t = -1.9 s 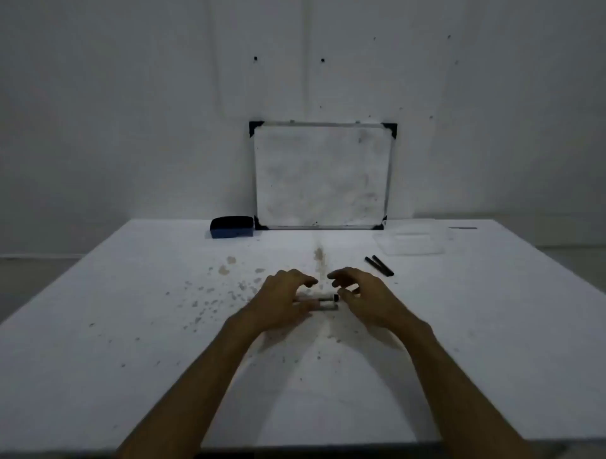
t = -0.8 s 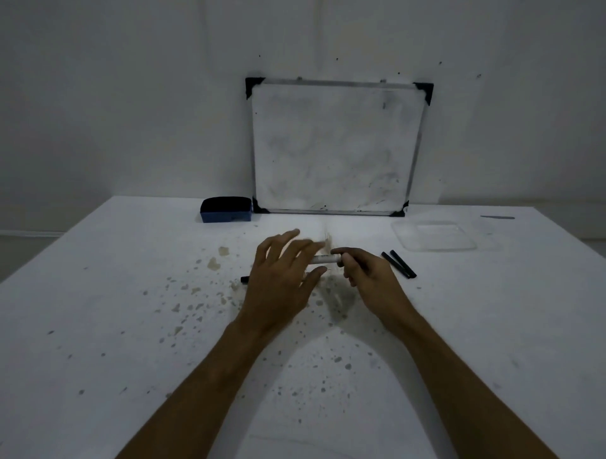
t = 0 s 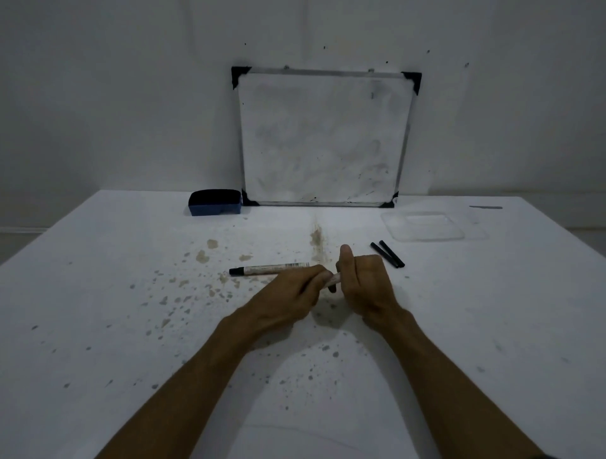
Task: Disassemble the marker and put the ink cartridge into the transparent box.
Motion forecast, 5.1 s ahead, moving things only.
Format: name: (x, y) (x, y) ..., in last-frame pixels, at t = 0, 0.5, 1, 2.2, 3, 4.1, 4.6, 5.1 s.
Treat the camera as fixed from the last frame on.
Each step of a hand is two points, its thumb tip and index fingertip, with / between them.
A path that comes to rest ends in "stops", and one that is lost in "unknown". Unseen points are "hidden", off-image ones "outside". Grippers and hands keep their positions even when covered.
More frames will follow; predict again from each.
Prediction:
white marker with black print: (329, 282) (321, 276) (296, 270) (295, 241) (313, 251) (355, 238) (350, 267) (351, 273)
black ink cartridge: hidden hidden hidden hidden (282, 284) (288, 255) (301, 275) (414, 207)
black marker end plug: hidden hidden (353, 252) hidden hidden (326, 271) stops
left hand: (328, 270)/(329, 288) (322, 274)/(326, 262) (294, 265)/(303, 264) (280, 241)/(292, 241) (288, 257)/(313, 262) (293, 257)/(302, 252) (318, 276)/(318, 270) (420, 203)/(419, 204)
right hand: (342, 245)/(341, 282) (335, 251)/(339, 286) (362, 238)/(354, 266) (314, 245)/(314, 238) (312, 243)/(308, 247) (360, 242)/(367, 241) (351, 270)/(360, 261) (459, 255)/(464, 251)

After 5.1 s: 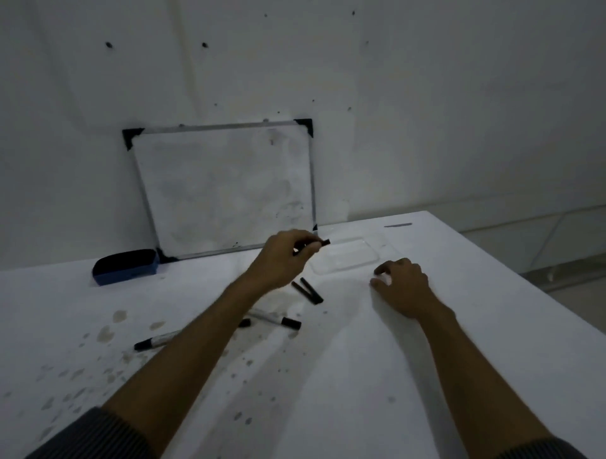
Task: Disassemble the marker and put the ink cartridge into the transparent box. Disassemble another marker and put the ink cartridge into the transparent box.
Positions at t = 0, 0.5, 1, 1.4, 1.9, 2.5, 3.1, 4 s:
white marker with black print: (275, 319) (275, 319) (275, 319) (275, 319) (275, 319) (266, 268) (231, 288) (224, 314)
black ink cartridge: (313, 246) (351, 248) (341, 252) stops
black ink cartridge: (304, 292) (304, 292) (304, 292) (304, 292) (303, 291) (298, 265) (258, 281) (258, 283)
left hand: (317, 242)/(319, 242) (348, 250)/(348, 244) (322, 254)/(325, 250) (242, 327)/(241, 312) (234, 323)/(234, 300) (267, 267)/(269, 260) (209, 289)/(223, 288) (227, 314)/(228, 298)
right hand: (371, 280)/(377, 275) (375, 276)/(375, 267) (365, 277)/(365, 272) (300, 299)/(305, 290) (303, 296)/(308, 290) (305, 271)/(303, 271) (258, 292)/(256, 286) (267, 288)/(267, 287)

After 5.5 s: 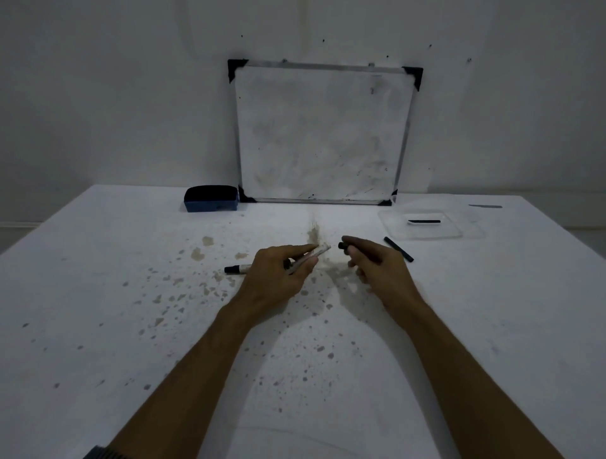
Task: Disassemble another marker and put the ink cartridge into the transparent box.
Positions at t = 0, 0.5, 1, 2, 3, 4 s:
white marker with black print: (303, 260) (310, 266) (314, 266) (275, 197) (275, 212) (275, 212)
white marker with red print: (245, 269) (245, 269) (245, 269) (245, 269) (269, 267) (299, 265)
black marker end plug: (343, 246) (338, 251) (336, 255) (254, 190) (248, 212) (248, 212)
left hand: (314, 257)/(312, 240) (320, 263)/(321, 247) (318, 263)/(325, 255) (234, 227)/(230, 219) (262, 259)/(269, 247) (292, 249)/(298, 263)
right hand: (352, 247)/(345, 237) (347, 251)/(341, 244) (342, 256)/(336, 248) (268, 199)/(274, 192) (290, 265)/(291, 251) (303, 259)/(295, 267)

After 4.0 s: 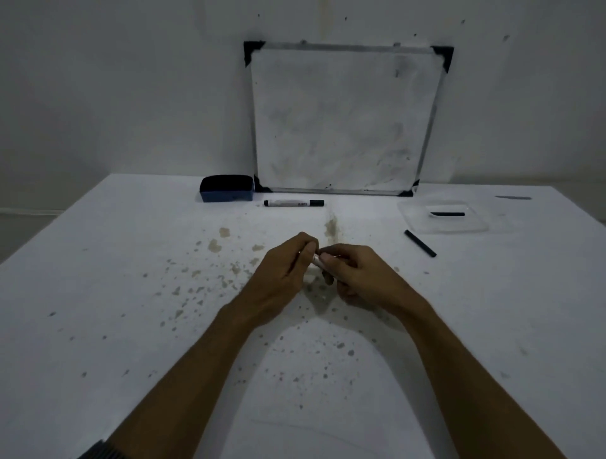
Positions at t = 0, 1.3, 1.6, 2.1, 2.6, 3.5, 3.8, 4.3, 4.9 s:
white marker with red print: (321, 262) (338, 259) (335, 259) (335, 255) (352, 234) (340, 232) (368, 226) (357, 249) (348, 255)
black ink cartridge: hidden hidden hidden hidden hidden (290, 266) (296, 262) (286, 254) (291, 257)
white marker end plug with dark stem: (312, 253) (305, 259) (310, 264) stops
left hand: (312, 243)/(317, 257) (304, 250)/(299, 260) (305, 258)/(303, 250) (300, 238)/(309, 237) (284, 233)/(321, 247) (305, 244)/(325, 249) (306, 247)/(320, 245) (304, 246)/(311, 241) (305, 246)/(317, 249)
right hand: (323, 253)/(313, 261) (329, 252)/(330, 254) (328, 253)/(324, 243) (331, 252)/(340, 246) (349, 227)/(339, 240) (330, 228)/(328, 233) (363, 218)/(361, 225) (352, 245)/(354, 242) (345, 260)/(357, 250)

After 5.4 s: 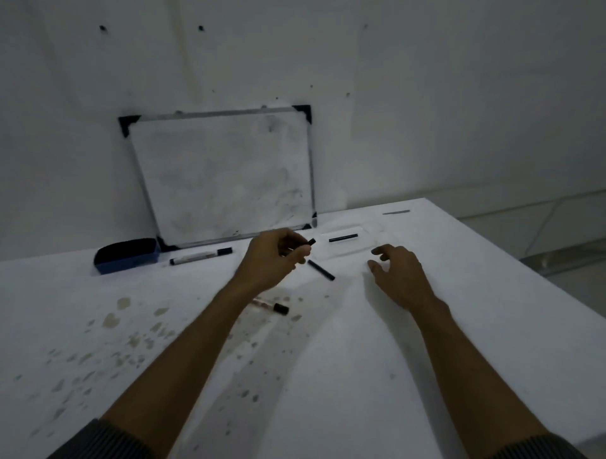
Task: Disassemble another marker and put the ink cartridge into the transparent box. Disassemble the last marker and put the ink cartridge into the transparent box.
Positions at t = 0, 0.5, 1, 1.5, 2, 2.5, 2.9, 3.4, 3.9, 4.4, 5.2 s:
white marker with red print: (265, 305) (265, 305) (265, 305) (265, 305) (257, 285) (254, 302) (257, 314) (244, 312) (249, 313) (194, 308) (204, 314)
black ink cartridge: (300, 247) (346, 226) (335, 231) stops
black ink cartridge: (321, 270) (321, 270) (321, 270) (321, 270) (321, 270) (318, 269) (318, 268) (286, 272) (283, 274) hidden hidden
white marker end plug with dark stem: (206, 320) (206, 320) (206, 320) (206, 320) (206, 320) (206, 320) (206, 320) (206, 320) (206, 320) (206, 320) (220, 291)
left hand: (307, 248)/(304, 245) (349, 225)/(346, 222) (336, 215)/(335, 214) (264, 288)/(255, 282) (227, 275)/(221, 266) (246, 274)/(262, 275) (264, 282)/(271, 304) (252, 294)/(264, 285) (256, 294)/(266, 285) (192, 296)/(202, 287) (198, 304)/(205, 291)
right hand: (370, 264)/(375, 256) (377, 260)/(382, 252) (366, 264)/(367, 259) (324, 277)/(333, 270) (261, 295)/(266, 293) (315, 268)/(320, 272) (323, 274)/(327, 273) (296, 274)/(284, 277) (284, 273)/(282, 257) (241, 304)/(234, 297) (228, 282)/(222, 285)

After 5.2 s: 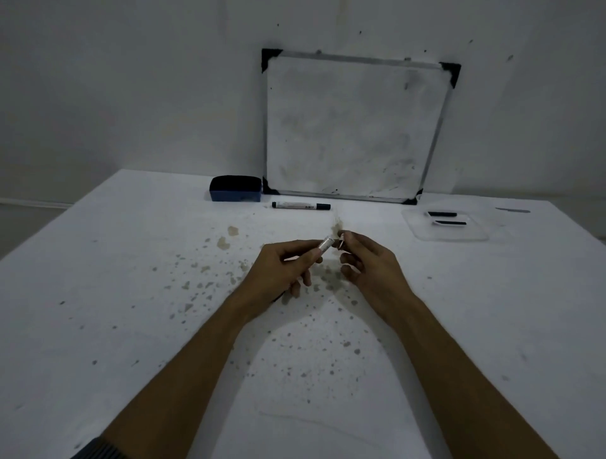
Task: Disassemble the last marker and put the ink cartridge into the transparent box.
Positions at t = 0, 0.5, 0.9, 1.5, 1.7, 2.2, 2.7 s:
white marker with red print: (309, 260) (313, 257) (312, 255) (299, 255) (299, 248) (309, 229) (293, 213)
white marker end plug with dark stem: (339, 242) (337, 241) (332, 238) (319, 225) (281, 210) (286, 212) (270, 210)
left hand: (317, 249)/(324, 239) (321, 258)/(321, 242) (308, 252)/(317, 252) (307, 237)/(318, 244) (289, 226)/(299, 223) (296, 224)/(288, 217) (271, 242)/(254, 224)
right hand: (346, 236)/(336, 237) (342, 236)/(336, 235) (338, 241)/(331, 230) (329, 235)/(330, 224) (304, 243)/(320, 228) (317, 235)/(317, 229) (302, 215)/(307, 212)

